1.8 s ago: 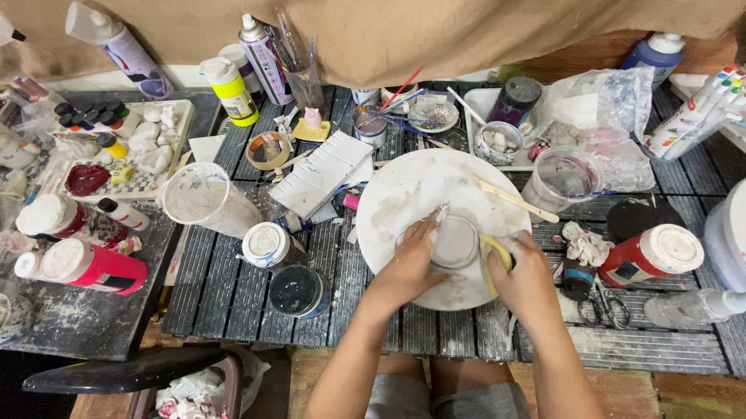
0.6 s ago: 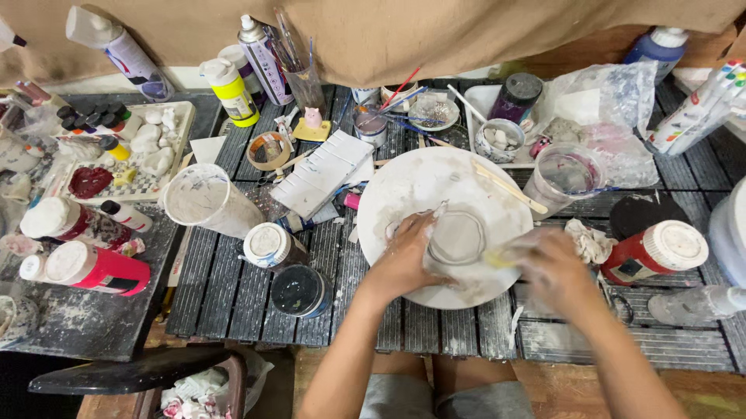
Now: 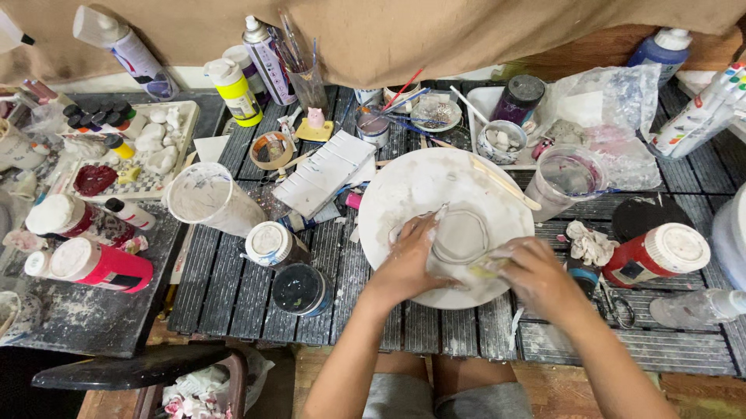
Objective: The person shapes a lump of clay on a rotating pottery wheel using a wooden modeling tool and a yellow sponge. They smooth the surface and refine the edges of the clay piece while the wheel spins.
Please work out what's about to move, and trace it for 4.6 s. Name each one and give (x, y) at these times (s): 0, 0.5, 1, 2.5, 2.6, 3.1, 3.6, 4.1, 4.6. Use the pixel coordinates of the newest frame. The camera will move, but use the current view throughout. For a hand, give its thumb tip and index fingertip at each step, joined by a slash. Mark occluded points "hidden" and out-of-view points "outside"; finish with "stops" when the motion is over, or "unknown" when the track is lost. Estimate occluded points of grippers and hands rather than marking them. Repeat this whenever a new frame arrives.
yellow sponge: (484, 269) (513, 241) (525, 275) (516, 297) (541, 291) (486, 238) (511, 216) (504, 196) (468, 184)
left hand: (457, 290)/(446, 210) (464, 260)/(437, 207) (469, 257)/(440, 198) (480, 289)/(453, 207) (471, 273)/(444, 209) (445, 226)/(440, 189) (442, 221)/(442, 200) (417, 259)/(418, 219) (336, 216)/(350, 206)
right hand: (493, 278)/(491, 273) (509, 246)/(510, 229) (524, 265)/(526, 249) (513, 284)/(510, 270) (540, 279)/(537, 261) (486, 248)/(480, 228) (510, 223)/(507, 203) (497, 198)/(504, 181) (465, 192)/(460, 166)

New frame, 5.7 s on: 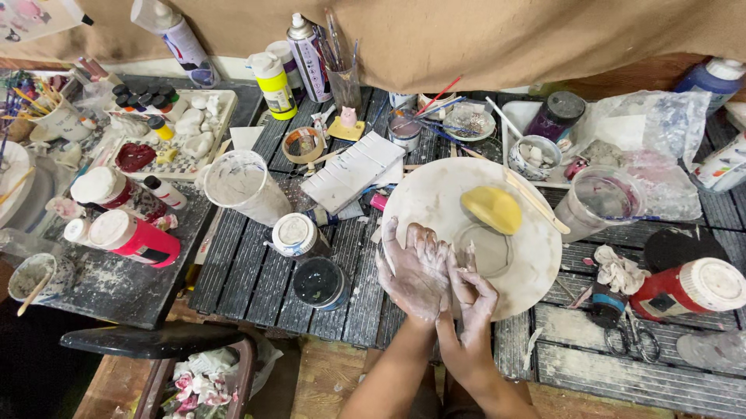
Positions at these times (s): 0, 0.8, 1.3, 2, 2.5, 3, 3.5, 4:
wooden modeling tool: (536, 203) (536, 203) (536, 203) (536, 203) (536, 203) (536, 203) (553, 268) (482, 270)
left hand: (376, 255)/(392, 219) (378, 247)/(385, 224) (387, 235)/(392, 216) (389, 230)/(391, 212) (401, 227)/(392, 209) (415, 254)/(411, 228) (462, 295)/(426, 219) (446, 289)/(427, 210)
right hand: (443, 303)/(465, 276) (501, 264)/(507, 258) (476, 278)/(482, 260) (484, 287)/(468, 266) (501, 254)/(499, 222) (546, 229)/(560, 212) (548, 291)/(569, 264) (488, 279)/(490, 269)

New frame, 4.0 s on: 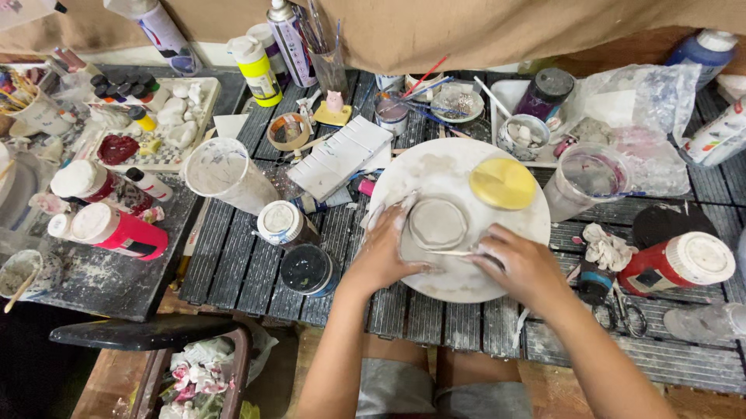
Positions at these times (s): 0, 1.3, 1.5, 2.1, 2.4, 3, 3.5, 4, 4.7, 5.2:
wooden modeling tool: (464, 254) (493, 242) (483, 244) (490, 246) (492, 239) (489, 223) (533, 222) (486, 238) (517, 271) (491, 255)
left hand: (432, 273)/(412, 194) (443, 281)/(445, 224) (446, 279)/(450, 228) (439, 278)/(447, 227) (440, 279)/(447, 225) (438, 282)/(452, 247) (465, 274)/(443, 213) (471, 261)/(446, 215) (448, 267)/(439, 213) (420, 258)/(388, 185)
right hand: (475, 262)/(477, 252) (503, 250)/(507, 238) (499, 251)/(500, 238) (503, 249)/(505, 238) (502, 242)/(504, 228) (507, 221)/(501, 214) (534, 233)/(537, 222) (492, 257)/(488, 245) (499, 283)/(500, 258) (499, 265)/(496, 251)

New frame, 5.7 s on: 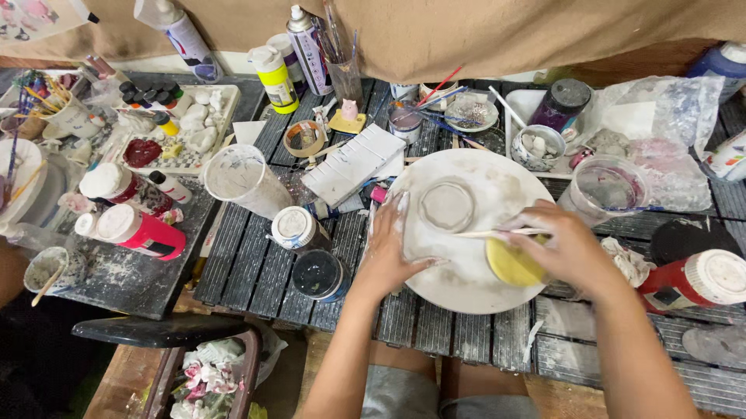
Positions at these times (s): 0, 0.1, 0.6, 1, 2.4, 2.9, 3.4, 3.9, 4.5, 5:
wooden modeling tool: (501, 233) (508, 229) (478, 234) (495, 240) (497, 242) (481, 247) (472, 246) (504, 232) (515, 235) (563, 246)
left hand: (438, 264)/(404, 194) (438, 265)/(407, 195) (438, 264)/(408, 196) (443, 266)/(406, 202) (447, 271)/(439, 219) (448, 273)/(438, 215) (447, 271)/(438, 214) (437, 263)/(435, 205) (443, 252)/(409, 193) (415, 264)/(382, 251)
right hand: (514, 242)/(512, 229) (516, 237)/(511, 225) (494, 242)/(489, 229) (510, 249)/(505, 235) (512, 251)/(509, 239) (499, 257)/(497, 245) (492, 257)/(490, 245) (519, 240)/(522, 233) (504, 265)/(534, 230) (531, 273)/(550, 282)

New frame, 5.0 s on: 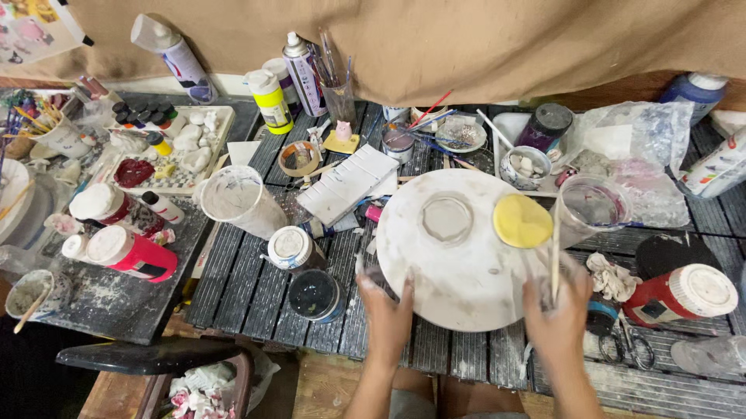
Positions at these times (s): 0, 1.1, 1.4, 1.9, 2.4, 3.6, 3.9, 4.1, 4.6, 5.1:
wooden modeling tool: (555, 254) (478, 300) (487, 299) (466, 291) (480, 273) (478, 273) (473, 273) (494, 266) (499, 274) (480, 272)
round white pottery wheel: (464, 249) (452, 270) stops
left hand: (411, 273)/(378, 260) (429, 306)/(422, 279) (429, 302)/(402, 239) (420, 284)/(425, 242) (420, 275)/(418, 229) (419, 275)/(418, 230) (421, 273)/(425, 226) (422, 273)/(428, 225) (431, 272)/(434, 227) (437, 272)/(442, 228)
right hand: (525, 280)/(543, 289) (494, 317)/(490, 302) (512, 294)/(508, 286) (481, 305)/(477, 287) (506, 287)/(505, 273) (500, 289)/(496, 280) (500, 288)/(498, 276) (520, 279)/(516, 268) (515, 288)/(511, 274) (504, 284)/(500, 272)

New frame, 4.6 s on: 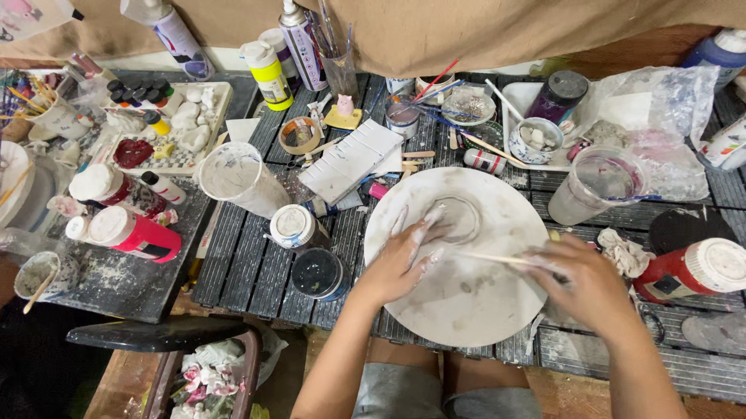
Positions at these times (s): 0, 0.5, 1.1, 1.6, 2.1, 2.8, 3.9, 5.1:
wooden modeling tool: (504, 260) (484, 258) (495, 250) (496, 246) (512, 248) (474, 260) (489, 245) (521, 240)
left hand: (434, 259)/(436, 213) (440, 259)/(445, 214) (440, 259)/(445, 215) (444, 261)/(450, 216) (442, 264)/(455, 219) (434, 253)/(444, 212) (429, 271)/(419, 240) (452, 291)/(438, 239)
right hand: (520, 273)/(516, 259) (508, 269)/(504, 257) (519, 262)/(514, 253) (523, 257)/(518, 244) (536, 261)/(529, 248) (505, 281)/(503, 267) (501, 251)/(497, 246) (537, 247)/(536, 244)

